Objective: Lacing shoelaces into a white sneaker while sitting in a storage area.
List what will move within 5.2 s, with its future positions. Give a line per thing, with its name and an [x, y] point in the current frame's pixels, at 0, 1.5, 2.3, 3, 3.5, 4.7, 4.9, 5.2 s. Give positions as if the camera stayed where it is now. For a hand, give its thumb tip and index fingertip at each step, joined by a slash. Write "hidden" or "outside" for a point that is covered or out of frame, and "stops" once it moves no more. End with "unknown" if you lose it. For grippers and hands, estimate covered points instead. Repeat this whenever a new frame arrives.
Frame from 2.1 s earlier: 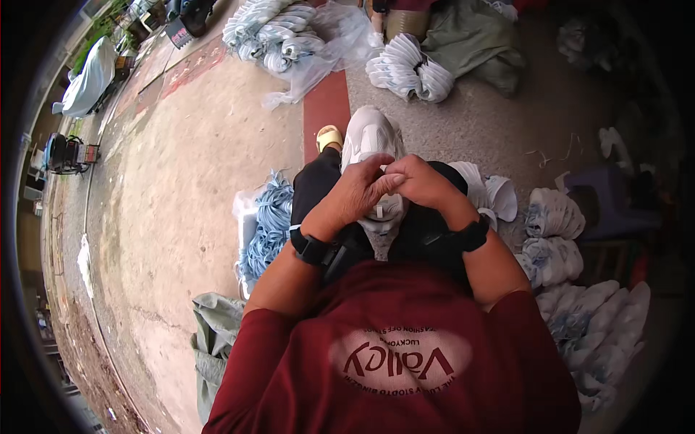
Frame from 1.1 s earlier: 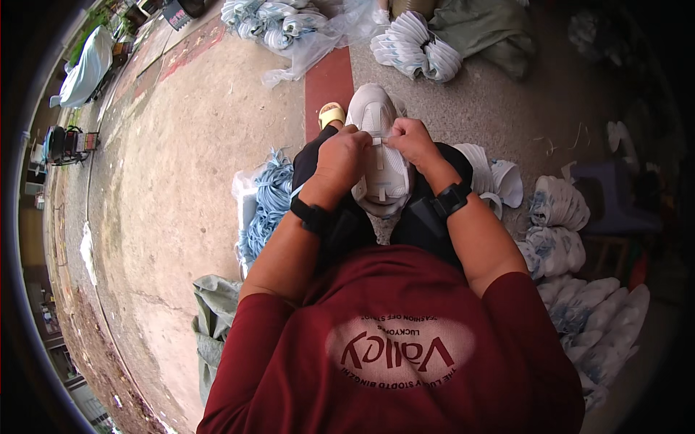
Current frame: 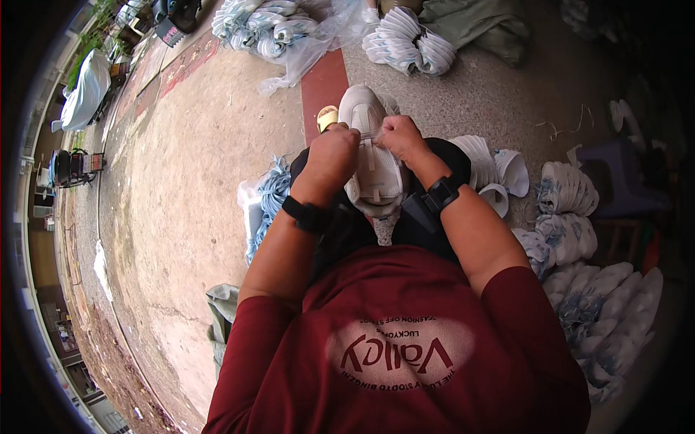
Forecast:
light blue shoelace: [367, 140] [365, 142] [355, 164] [368, 142] [371, 140] [370, 144] [369, 140] [371, 145]
left hand: [347, 146]/[349, 145] [333, 151]/[333, 145] [139, 263]/[140, 257] [303, 192]/[312, 208] [370, 168]/[375, 157] [369, 165]/[373, 156] [369, 161]/[372, 152] [371, 169]/[374, 158]
right hand: [377, 142]/[384, 139] [395, 141]/[398, 139] [665, 234]/[666, 238] [433, 179]/[440, 179] [401, 126]/[404, 131] [376, 143]/[384, 131] [376, 143]/[384, 131] [384, 136]/[382, 125]

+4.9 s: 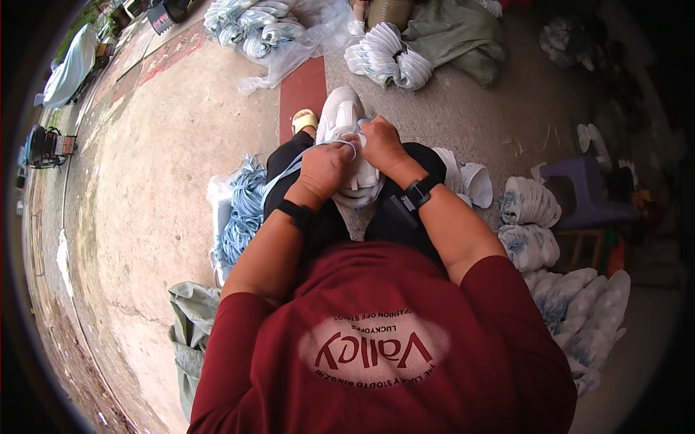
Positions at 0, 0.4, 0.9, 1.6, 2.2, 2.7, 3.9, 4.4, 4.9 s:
light blue shoelace: [350, 139] [351, 144] [351, 142] [356, 133] [344, 143] [337, 147] [324, 144] [345, 132] [353, 139]
left hand: [348, 159]/[352, 150] [349, 166]/[353, 156] [344, 168]/[350, 161] [353, 142]/[349, 142] [361, 202]/[353, 208] [354, 198]/[350, 188] [312, 163]/[312, 165] [336, 129]/[329, 131] [340, 131]/[338, 129]
right hand: [355, 143]/[364, 133] [364, 137]/[362, 127] [368, 141]/[359, 135] [361, 140]/[355, 135] [363, 172]/[356, 163] [346, 186]/[357, 195] [358, 159]/[356, 153] [357, 150]/[351, 137] [361, 131]/[361, 135]

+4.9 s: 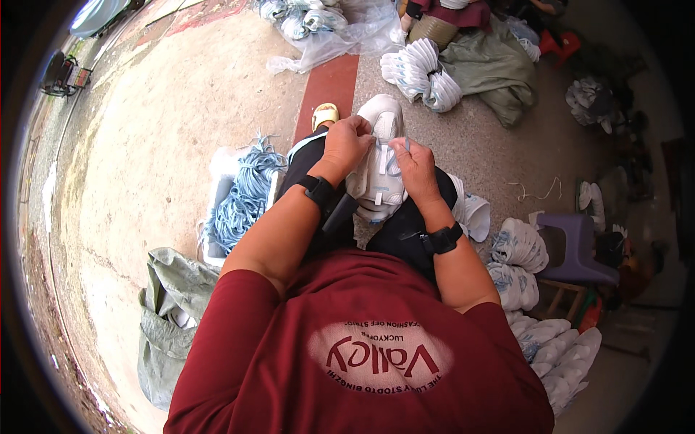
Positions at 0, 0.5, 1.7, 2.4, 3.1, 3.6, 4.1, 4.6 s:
light blue shoelace: [381, 149] [378, 137] [381, 190] [431, 186] [414, 180] [412, 193] [432, 207] [463, 228]
left hand: [369, 137]/[368, 134] [375, 153]/[367, 151] [359, 148]/[359, 142] [433, 199]/[432, 200] [410, 203]/[415, 197] [398, 201]/[402, 188] [367, 196]/[378, 186] [427, 191]/[408, 190]
right hand: [393, 144]/[390, 147] [379, 142]/[383, 147] [389, 306]/[409, 299] [446, 191]/[418, 189] [419, 197]/[391, 179] [450, 176]/[419, 180] unknown

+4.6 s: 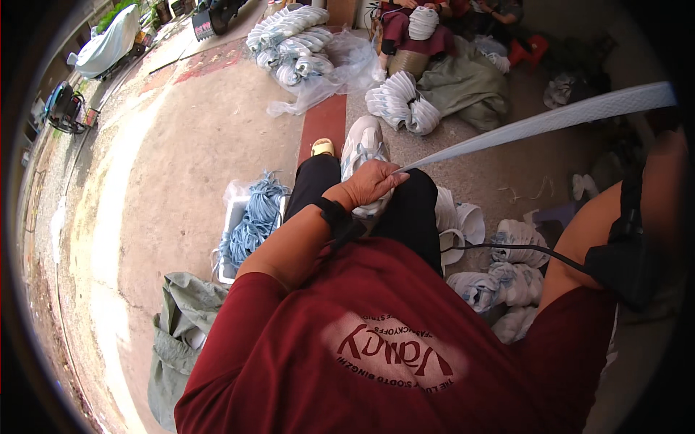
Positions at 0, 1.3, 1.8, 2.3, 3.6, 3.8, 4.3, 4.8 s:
light blue shoelace: [413, 165] [368, 177] [368, 171] [365, 232] [369, 173] [375, 174] [364, 165] [367, 165]
left hand: [404, 180]/[390, 184] [392, 211]/[377, 214] [393, 210]/[378, 213] [396, 210]/[380, 214] [410, 226]/[394, 223] [415, 226]/[401, 224] [255, 183]/[265, 211] [258, 225]/[248, 222]

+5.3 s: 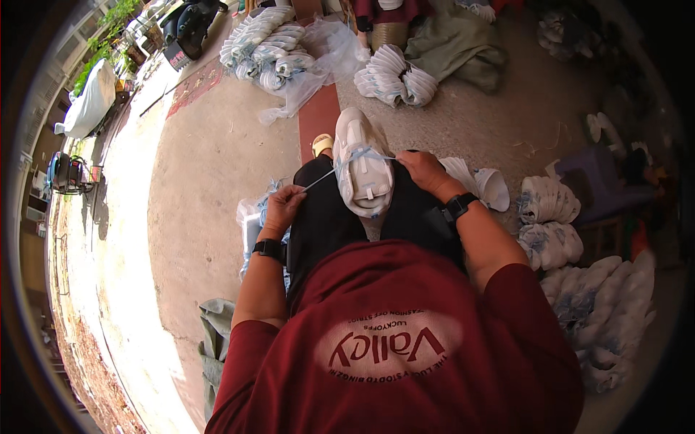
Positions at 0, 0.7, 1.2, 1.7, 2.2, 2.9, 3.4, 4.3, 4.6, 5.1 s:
light blue shoelace: [362, 154] [357, 157] [366, 153] [360, 155] [359, 158] [367, 150] [367, 151] [349, 151] stops
left hand: [302, 195]/[302, 194] [193, 299]/[192, 299] [253, 243]/[255, 250] [336, 169]/[334, 174] [333, 170]/[332, 174] [371, 163]/[369, 163] [367, 167]/[365, 166] [348, 155]/[347, 159] [351, 157]/[346, 159] [352, 163]/[348, 162]
right hand: [405, 160]/[405, 160] [636, 271]/[635, 272] [494, 211]/[499, 213] [382, 152]/[387, 152] [376, 153]/[381, 153] [377, 159]/[378, 158] [380, 157]/[380, 156] [363, 164]/[358, 157] stops

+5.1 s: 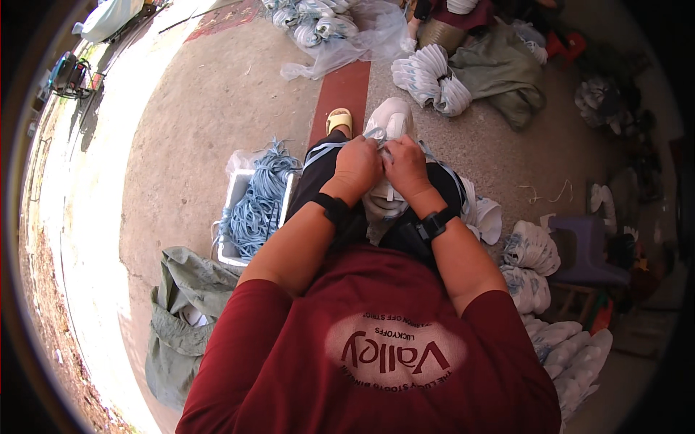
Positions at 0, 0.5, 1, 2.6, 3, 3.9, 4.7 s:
light blue shoelace: [378, 139] [382, 149] [398, 154] [389, 153] stops
left hand: [377, 155]/[372, 152] [369, 155]/[366, 154] [352, 153]/[350, 154] [358, 136]/[357, 141] [371, 157]/[365, 156] [367, 153]/[364, 150] [327, 168]/[320, 173]
right hand: [388, 155]/[387, 151] [388, 175]/[389, 179] [467, 180]/[465, 189] [409, 155]/[416, 165] [408, 158]/[414, 167] [462, 172]/[469, 169] [514, 213]/[521, 211]

